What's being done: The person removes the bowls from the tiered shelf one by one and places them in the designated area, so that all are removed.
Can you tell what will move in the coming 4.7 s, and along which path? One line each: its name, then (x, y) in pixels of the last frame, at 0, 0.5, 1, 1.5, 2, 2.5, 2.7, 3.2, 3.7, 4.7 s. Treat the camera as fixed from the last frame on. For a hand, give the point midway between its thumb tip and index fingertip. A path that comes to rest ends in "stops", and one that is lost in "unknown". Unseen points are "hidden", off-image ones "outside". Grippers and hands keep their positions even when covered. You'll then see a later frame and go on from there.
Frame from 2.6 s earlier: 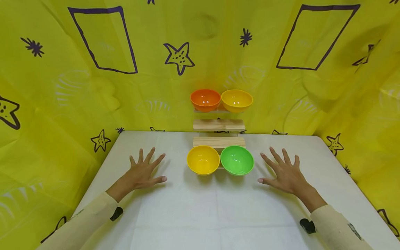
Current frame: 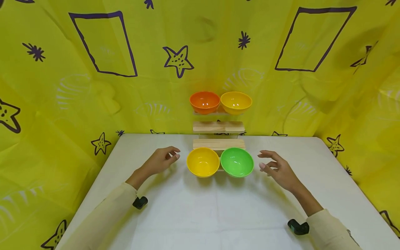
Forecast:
left hand: (182, 155) (187, 149) (192, 145) (196, 142) stops
right hand: (263, 159) (258, 161) (255, 163) (253, 165) (252, 166) (251, 166) (250, 166) stops

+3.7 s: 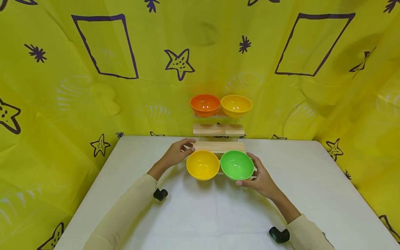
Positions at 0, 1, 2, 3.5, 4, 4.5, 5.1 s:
green plastic bowl: (237, 165) (239, 166) (238, 180) (225, 199) (219, 204) (209, 208) (204, 211)
right hand: (245, 168) (246, 168) (247, 182) (235, 198) (229, 202) (219, 206) (212, 209)

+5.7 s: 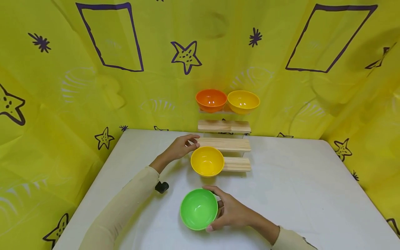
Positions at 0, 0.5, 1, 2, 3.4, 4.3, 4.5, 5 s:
green plastic bowl: (199, 210) (191, 209) (186, 207) stops
right hand: (207, 207) (198, 207) (193, 204) (197, 206) (230, 184) (228, 163) (224, 163) (218, 162)

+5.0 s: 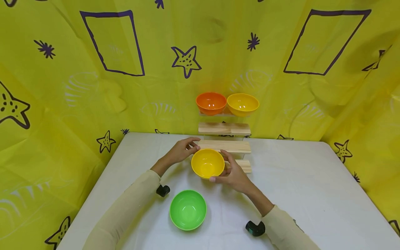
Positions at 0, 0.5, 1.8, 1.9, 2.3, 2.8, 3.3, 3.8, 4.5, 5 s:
yellow plastic bowl: (208, 164) (208, 164) (210, 163) (212, 164) (213, 165) (216, 164) (220, 166) (222, 168) (226, 173) (231, 174)
right hand: (218, 163) (215, 163) (217, 163) (218, 163) (220, 164) (223, 164) (226, 166) (228, 168) (233, 173) (238, 175)

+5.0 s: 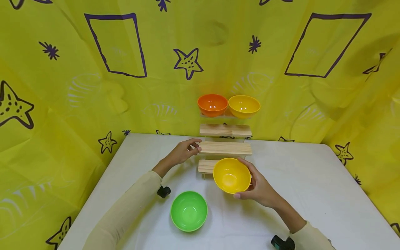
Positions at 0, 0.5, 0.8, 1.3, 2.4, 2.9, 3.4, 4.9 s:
yellow plastic bowl: (232, 176) (234, 181) (234, 184) (235, 190) (229, 200) (226, 205) stops
right hand: (239, 176) (242, 181) (241, 184) (242, 190) (237, 199) (234, 203) (235, 206) (237, 201)

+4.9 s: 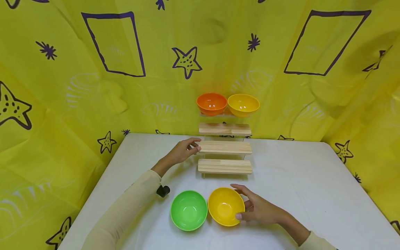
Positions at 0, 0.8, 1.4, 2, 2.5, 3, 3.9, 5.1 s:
right hand: (237, 200) (255, 169) (263, 144) (268, 115) (261, 105) (256, 102) (251, 102) (253, 103)

